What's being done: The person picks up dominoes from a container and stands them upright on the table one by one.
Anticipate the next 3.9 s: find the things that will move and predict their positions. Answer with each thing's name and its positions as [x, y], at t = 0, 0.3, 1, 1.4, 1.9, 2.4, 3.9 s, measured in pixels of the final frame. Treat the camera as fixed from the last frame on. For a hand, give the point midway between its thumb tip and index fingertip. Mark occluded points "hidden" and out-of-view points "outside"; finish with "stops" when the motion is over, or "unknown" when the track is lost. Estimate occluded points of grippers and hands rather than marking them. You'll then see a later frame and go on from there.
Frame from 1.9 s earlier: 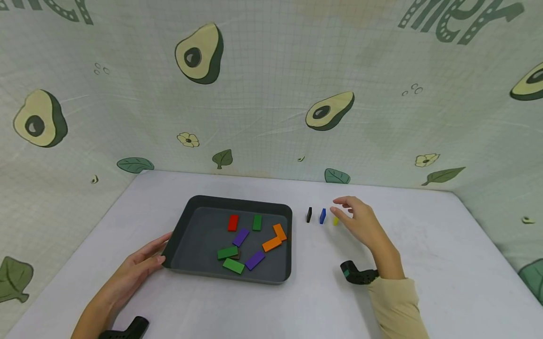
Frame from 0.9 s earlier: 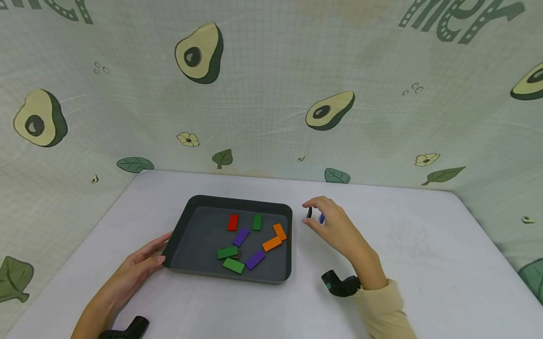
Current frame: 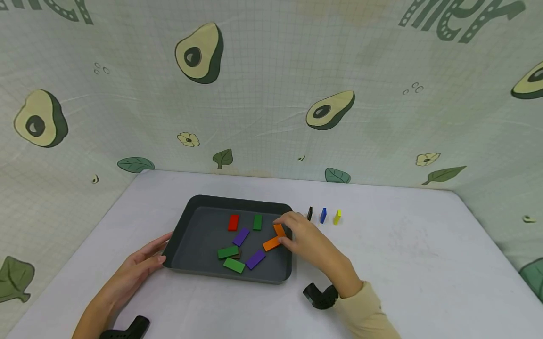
orange domino: [271, 244] [271, 244] [270, 245] [269, 245] [268, 246] [268, 251] [282, 232]
right hand: [277, 235] [271, 242] [265, 250] [265, 252] [266, 252] [266, 255] [285, 235]

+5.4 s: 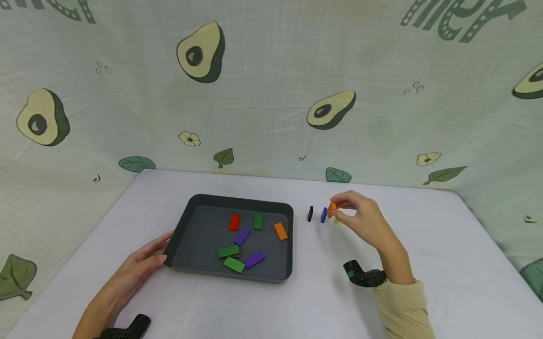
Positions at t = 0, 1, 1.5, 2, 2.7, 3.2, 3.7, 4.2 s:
orange domino: [332, 209] [343, 208] [347, 209] [351, 213] [351, 217] stops
right hand: [336, 209] [347, 207] [352, 208] [354, 212] [356, 215] [356, 216] [357, 216] [356, 206]

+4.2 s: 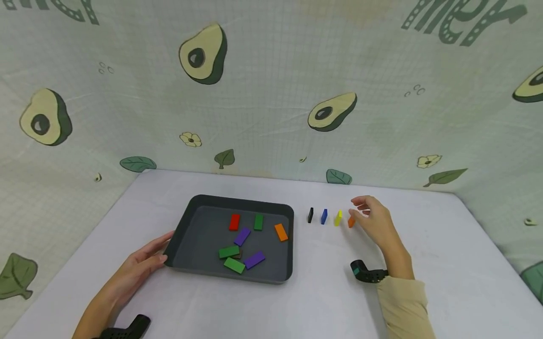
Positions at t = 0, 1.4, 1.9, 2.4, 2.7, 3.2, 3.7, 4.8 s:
green domino: [259, 222] [259, 221] [261, 232] [256, 259] [255, 259] [256, 258] [257, 254] [277, 230]
purple domino: [255, 260] [254, 264] [254, 264] [255, 275] stops
right hand: [356, 207] [264, 252] [259, 262] [259, 265] [261, 261] [263, 261] [264, 257] [284, 232]

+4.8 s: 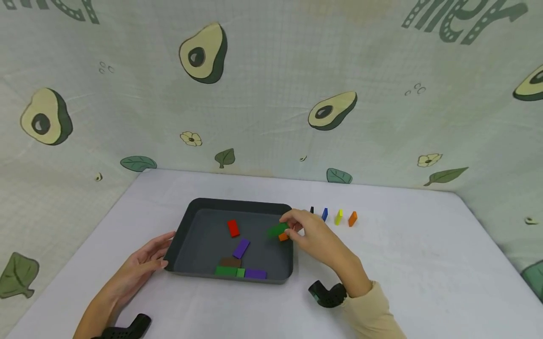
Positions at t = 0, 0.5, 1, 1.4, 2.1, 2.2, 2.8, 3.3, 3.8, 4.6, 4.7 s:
green domino: [277, 230] [296, 217] [321, 208] [338, 204] [351, 204] [353, 204] [367, 209] [368, 216] [369, 220] stops
right hand: [285, 231] [304, 220] [330, 210] [349, 206] [361, 206] [364, 206] [377, 209] [377, 215] [378, 220] stops

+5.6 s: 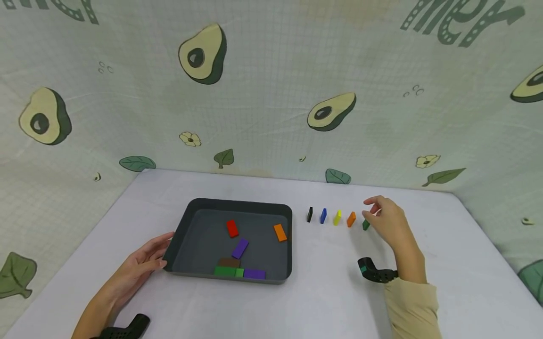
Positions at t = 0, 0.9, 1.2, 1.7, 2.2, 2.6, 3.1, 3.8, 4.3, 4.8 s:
right hand: [369, 209] [313, 222] [290, 236] [268, 258] [258, 271] [258, 275] [258, 275] stops

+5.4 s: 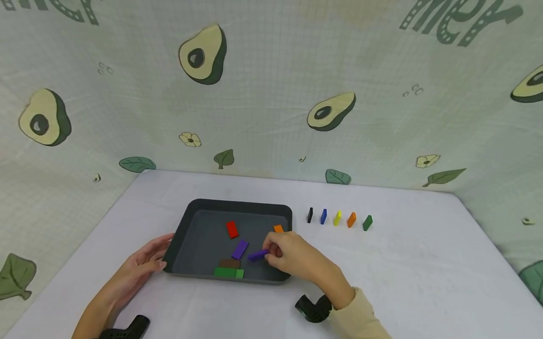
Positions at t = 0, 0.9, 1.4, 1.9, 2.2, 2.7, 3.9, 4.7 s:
purple domino: [259, 255] [289, 230] [302, 223] [313, 217] [321, 214] [334, 209] [362, 204] [374, 206]
right hand: [267, 261] [295, 236] [310, 227] [321, 217] [327, 215] [340, 209] [372, 204] [384, 206]

